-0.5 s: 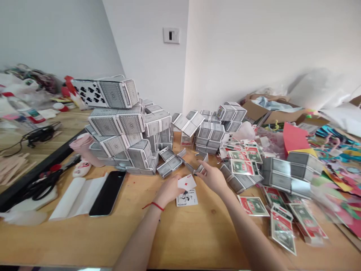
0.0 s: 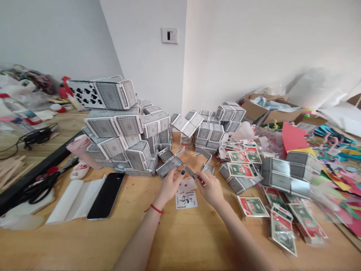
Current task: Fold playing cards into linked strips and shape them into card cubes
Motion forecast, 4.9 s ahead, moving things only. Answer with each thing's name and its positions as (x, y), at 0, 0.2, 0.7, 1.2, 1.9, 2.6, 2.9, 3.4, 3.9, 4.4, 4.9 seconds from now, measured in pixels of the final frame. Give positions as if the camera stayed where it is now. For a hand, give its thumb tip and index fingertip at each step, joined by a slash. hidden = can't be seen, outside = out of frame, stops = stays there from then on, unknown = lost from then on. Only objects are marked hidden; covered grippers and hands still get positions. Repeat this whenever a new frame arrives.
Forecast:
linked strip of folded cards: (196, 173) (194, 178) (180, 186) (187, 215) (190, 216) (192, 217) (194, 218) (196, 219) (192, 220) (184, 237) (189, 241)
red ace playing card: (188, 184) (183, 184) (189, 181) (196, 171) (188, 174) (190, 177) (190, 179) (189, 178) (186, 174) (185, 170) (187, 174)
left hand: (183, 174)/(182, 168) (174, 167)/(164, 157) (162, 164)/(166, 163) (170, 165)/(173, 164) (178, 169)/(180, 169) (181, 172)/(184, 172) (181, 172)/(185, 173) (183, 173)/(187, 171) (181, 176)/(185, 171) (183, 174)/(187, 169) (185, 175)/(188, 177)
right hand: (198, 178)/(195, 178) (193, 190)/(191, 187) (191, 191)/(189, 180) (203, 174)/(200, 173) (199, 178)/(192, 176) (201, 180)/(193, 179) (199, 180)/(191, 180) (196, 180)/(190, 179) (197, 176)/(192, 174) (189, 183)/(186, 168) (192, 171)/(189, 171)

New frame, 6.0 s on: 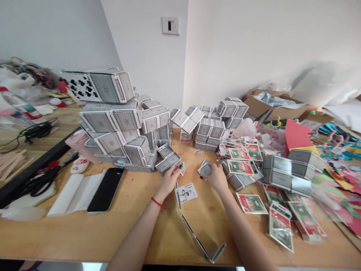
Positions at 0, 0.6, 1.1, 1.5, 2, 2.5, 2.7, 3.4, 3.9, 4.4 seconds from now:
folded gray-backed card: (205, 169) (192, 169) (190, 173) (191, 172) (191, 173) (192, 173) (192, 173) (189, 172) (188, 172) (180, 169)
right hand: (205, 175)/(208, 165) (195, 174)/(195, 175) (193, 177)/(195, 179) (193, 177)/(192, 174) (194, 178)/(192, 176) (194, 178)/(192, 176) (194, 179)/(191, 176) (193, 180)/(188, 172) (195, 180)/(187, 172) (191, 200)/(189, 185)

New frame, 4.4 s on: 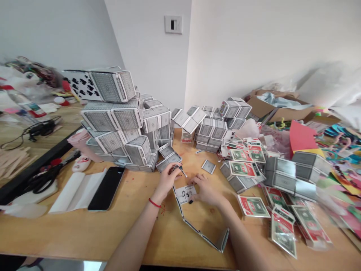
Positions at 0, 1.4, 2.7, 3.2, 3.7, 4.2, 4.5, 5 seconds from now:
linked strip of folded cards: (195, 230) (192, 227) (185, 208) (196, 214) (205, 216) (203, 211) (203, 208) (198, 208)
joker playing card: (187, 194) (187, 174) (182, 170) (183, 168) (184, 169) stops
left hand: (181, 168)/(181, 166) (181, 172)/(181, 175) (177, 172)/(178, 168) (178, 170)/(179, 170) (178, 172)/(176, 173) (180, 173)/(178, 174) (180, 173)/(179, 175) (180, 173)/(183, 172)
right hand: (191, 201)/(190, 186) (208, 182)/(206, 182) (204, 174)/(199, 169) (203, 171)/(200, 167) (207, 168)/(204, 165) (207, 168)/(205, 165) (208, 167)/(206, 164) (206, 168)/(200, 168)

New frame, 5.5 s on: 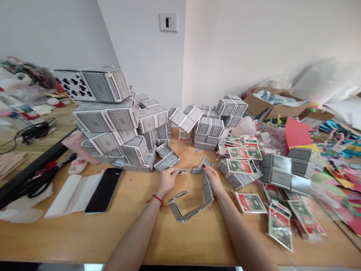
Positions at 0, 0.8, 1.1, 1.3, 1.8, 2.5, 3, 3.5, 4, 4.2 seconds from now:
linked strip of folded cards: (199, 209) (208, 223) (206, 222) (207, 223) (208, 223) (205, 223) (211, 226) (191, 217) (207, 224) (204, 223)
joker playing card: (182, 172) (187, 171) (187, 171) (188, 171) (188, 172) (191, 173) (191, 174) (192, 173) (191, 175) (192, 172)
left hand: (177, 171)/(181, 170) (178, 172)/(182, 170) (178, 172)/(183, 171) (179, 172)/(182, 172) (180, 173)/(184, 173) (183, 174)/(188, 173) (182, 172)/(186, 171) (185, 174)/(187, 173) (184, 174)/(187, 174) (184, 173)/(188, 171)
right hand: (205, 167)/(198, 166) (203, 169)/(195, 171) (202, 169)/(195, 170) (202, 169)/(195, 171) (202, 169)/(195, 172) stops

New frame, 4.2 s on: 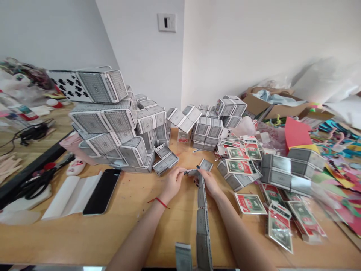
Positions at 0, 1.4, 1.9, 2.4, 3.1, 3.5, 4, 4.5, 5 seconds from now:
linked strip of folded cards: (202, 224) (212, 223) (221, 223) (220, 222) (219, 220) (218, 221) stops
joker playing card: (191, 172) (195, 164) (200, 160) (198, 161) (195, 163) (194, 164) (195, 167) stops
folded gray-backed card: hidden hidden hidden (183, 160) (180, 162) (180, 162) (185, 163) (187, 165) (190, 166)
left hand: (183, 174)/(187, 171) (194, 166)/(197, 164) (200, 164)/(202, 162) (182, 164)/(184, 163) (177, 163)/(183, 161) (177, 162)/(183, 163) (181, 162)/(185, 161) (182, 162)/(186, 163) (185, 164)/(189, 165)
right hand: (198, 169)/(192, 175) (210, 165)/(201, 170) (216, 164)/(204, 165) unknown

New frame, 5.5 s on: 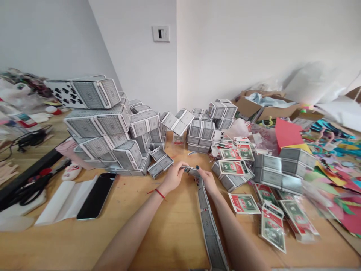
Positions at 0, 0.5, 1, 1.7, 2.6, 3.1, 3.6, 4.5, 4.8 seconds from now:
linked strip of folded cards: (208, 224) (189, 223) (188, 224) (187, 224) (199, 225) (202, 226) (183, 205) (184, 205) (191, 212)
folded gray-backed card: (191, 171) (192, 171) (192, 171) (192, 171) (192, 179) (193, 178) (205, 165) (193, 175) (191, 178)
left hand: (184, 170)/(189, 168) (188, 172)/(191, 169) (189, 172)/(192, 168) (188, 169)/(194, 170) (194, 171)/(195, 171) (192, 170)/(191, 173) (171, 169)/(176, 170) (161, 184)/(162, 176) (170, 184)/(178, 180)
right hand: (198, 169)/(194, 179) (197, 168)/(193, 174) (195, 171)/(191, 174) (197, 173)/(198, 175) (197, 173)/(198, 177) (194, 176)/(195, 177) (209, 166)/(208, 160) (203, 169)/(195, 168) (201, 170)/(193, 171)

